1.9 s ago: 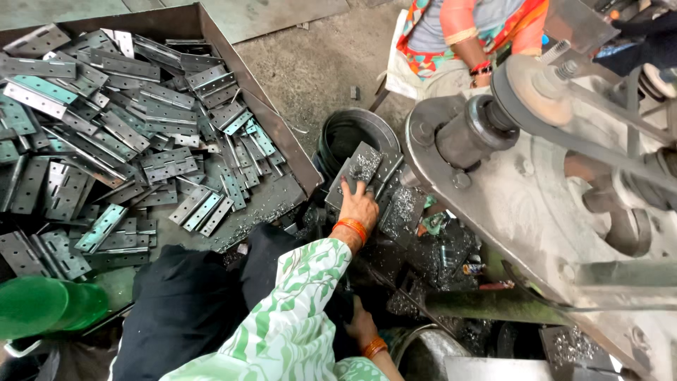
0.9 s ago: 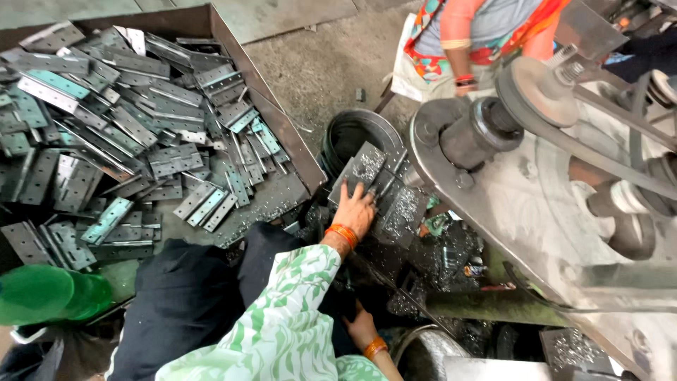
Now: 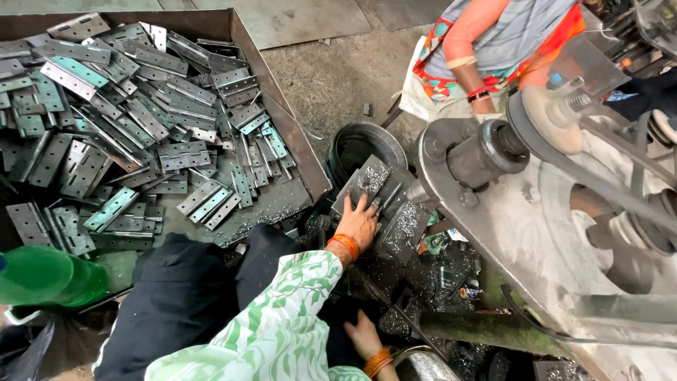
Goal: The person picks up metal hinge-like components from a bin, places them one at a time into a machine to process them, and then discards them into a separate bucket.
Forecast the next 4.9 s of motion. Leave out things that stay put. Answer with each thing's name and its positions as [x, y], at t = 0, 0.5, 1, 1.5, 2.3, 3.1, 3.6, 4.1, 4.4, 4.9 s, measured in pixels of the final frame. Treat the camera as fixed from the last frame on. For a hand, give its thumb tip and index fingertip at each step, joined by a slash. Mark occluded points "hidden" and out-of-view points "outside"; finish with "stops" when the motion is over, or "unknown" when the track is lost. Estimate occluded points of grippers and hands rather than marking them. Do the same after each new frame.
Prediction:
steel hinge with holes: [387, 197] [390, 194] [382, 205] [363, 224] [363, 228] [369, 224] [370, 215] [371, 209] [377, 204] [381, 201]
black machine lever handle: [350, 317] [343, 321] [360, 298] [351, 300] hidden hidden [356, 303] [352, 311] [338, 327] [353, 315]
left hand: [377, 225]/[374, 215] [379, 217]/[381, 206] [370, 234]/[368, 226] [356, 255]/[358, 230] [355, 241]/[360, 228] [357, 241]/[359, 228] [360, 234]/[359, 227] [360, 230]/[363, 225] [365, 223]/[368, 216] [369, 221]/[371, 214]
right hand: [344, 321]/[350, 308] [333, 321]/[343, 305] [356, 304]/[362, 299] [348, 308]/[349, 305] [374, 281]/[386, 266] [368, 251]/[371, 235] [347, 314]/[367, 296] [344, 327]/[362, 307] [330, 337]/[349, 313] [346, 321]/[362, 306]

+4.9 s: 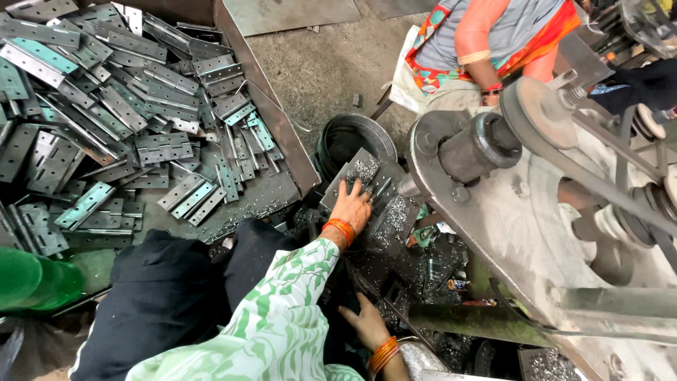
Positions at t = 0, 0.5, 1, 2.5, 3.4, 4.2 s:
steel hinge with holes: [185, 196] [185, 196] [185, 196] [224, 187] [266, 153] [376, 203]
black machine lever handle: [350, 304] [348, 305] [340, 313] [350, 291] [355, 288] [355, 286]
left hand: [366, 209]/[368, 202] [367, 212]/[366, 204] [366, 208]/[368, 198] [228, 203]/[215, 190] [265, 166]/[256, 143] [359, 237]/[357, 227]
right hand: [343, 310]/[358, 294] [340, 308]/[356, 291] [330, 317]/[347, 297] [350, 298]/[365, 288] [353, 294]/[366, 282] [350, 292]/[359, 276]

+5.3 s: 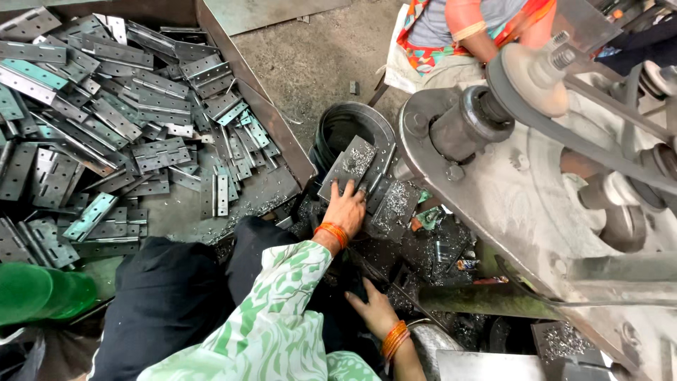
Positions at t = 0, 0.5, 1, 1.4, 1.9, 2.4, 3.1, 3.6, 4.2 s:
steel hinge with holes: [367, 190] [370, 187] [373, 183] [377, 174] [377, 172] [379, 171] [354, 214] [363, 223] [367, 208]
black machine lever handle: [358, 288] [356, 293] [349, 305] [345, 308] [354, 298] [356, 296] [355, 282] hidden hidden
left hand: [359, 210]/[360, 202] [361, 208]/[362, 199] [361, 206]/[363, 197] [366, 199]/[367, 188] [367, 201]/[367, 191] [368, 201]/[367, 191] [348, 234]/[349, 223] [355, 217]/[355, 208] [352, 221]/[351, 207]
right hand: [351, 296]/[368, 279] [350, 301]/[361, 285] [342, 311]/[358, 292] [336, 312]/[349, 295] [348, 304]/[362, 281] [350, 300]/[356, 289] [354, 288]/[361, 284] [379, 254]/[395, 232] [367, 239]/[370, 218]

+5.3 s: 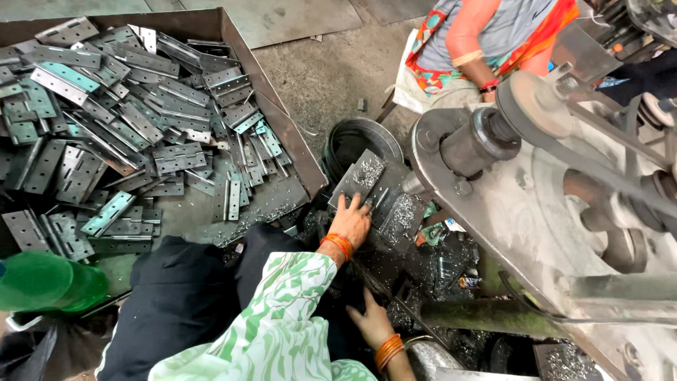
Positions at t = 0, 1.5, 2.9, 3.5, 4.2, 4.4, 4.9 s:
steel hinge with holes: [376, 203] [387, 184] hidden hidden hidden hidden hidden
steel hinge with holes: [226, 200] [226, 200] [236, 183] [378, 197] [379, 190] [380, 190] [385, 185]
black machine lever handle: [357, 301] [344, 314] [356, 297] [358, 293] [345, 319] stops
left hand: [363, 223]/[365, 216] [372, 211]/[373, 201] [248, 200]/[226, 176] [358, 231]/[366, 215] [365, 228]/[366, 218] [364, 225]/[367, 215] [368, 219]/[369, 212]
right hand: [351, 310]/[366, 287] [334, 321]/[354, 294] [348, 305]/[359, 277] [348, 301]/[364, 276] [338, 326]/[348, 294] [340, 326]/[346, 294] [335, 330]/[356, 294]

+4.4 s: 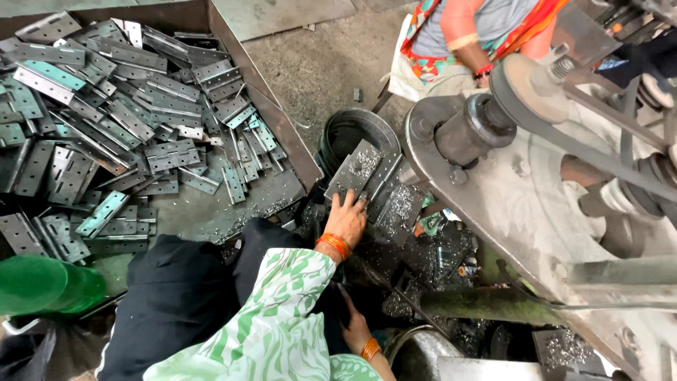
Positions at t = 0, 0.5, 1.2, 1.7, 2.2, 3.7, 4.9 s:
steel hinge with holes: [374, 184] [379, 179] [381, 178] [378, 179] [382, 179] [371, 228] [369, 196]
black machine lever handle: [343, 311] [340, 312] [341, 313] [352, 296] [341, 310] hidden [344, 314]
left hand: [360, 219]/[362, 209] [363, 213]/[364, 206] [366, 205]/[367, 198] [364, 210]/[364, 204] [369, 205]/[370, 198] [356, 230]/[363, 219] [359, 219]/[361, 211]
right hand: [339, 320]/[344, 288] [334, 323]/[353, 287] [330, 316]/[349, 288] [348, 304]/[360, 284] [332, 313]/[348, 290] [378, 254]/[397, 232] [337, 317]/[351, 299]

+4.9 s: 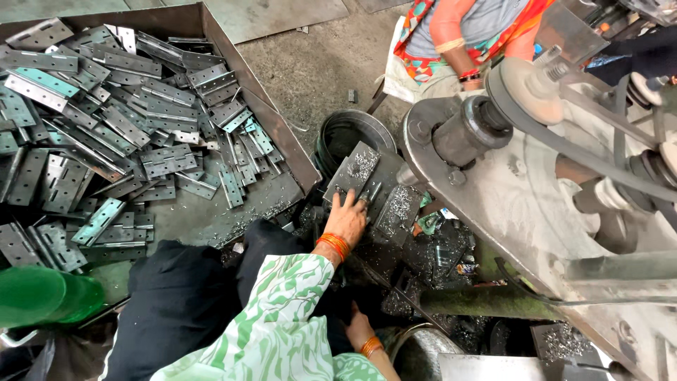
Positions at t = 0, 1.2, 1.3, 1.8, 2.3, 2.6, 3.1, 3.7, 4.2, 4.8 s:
steel hinge with holes: [369, 197] [376, 187] [378, 184] [379, 179] [344, 176] hidden hidden hidden hidden hidden
steel hinge with holes: [231, 188] [231, 188] [231, 188] [231, 188] [231, 188] [221, 191] [225, 192] [224, 193] [218, 195] [345, 192]
black machine lever handle: [346, 314] [349, 314] [344, 315] [355, 303] [358, 310] [362, 305] [362, 309] [362, 309] [358, 302] [353, 291]
left hand: [359, 220]/[361, 212] [366, 209]/[367, 203] [365, 207]/[367, 200] [366, 211]/[366, 201] [345, 191]/[347, 169] [257, 201]/[247, 185] [233, 210]/[222, 196] [236, 212]/[222, 194] [219, 209]/[201, 196] [322, 201]/[321, 173]
right hand: [339, 317]/[352, 299] [345, 324]/[357, 310] [336, 320]/[347, 298] [349, 313]/[359, 296] [349, 311]/[363, 295] [353, 315]/[372, 299] [355, 319]/[370, 303] [353, 318]/[374, 299] [351, 312]/[362, 299] [346, 299]/[358, 292]

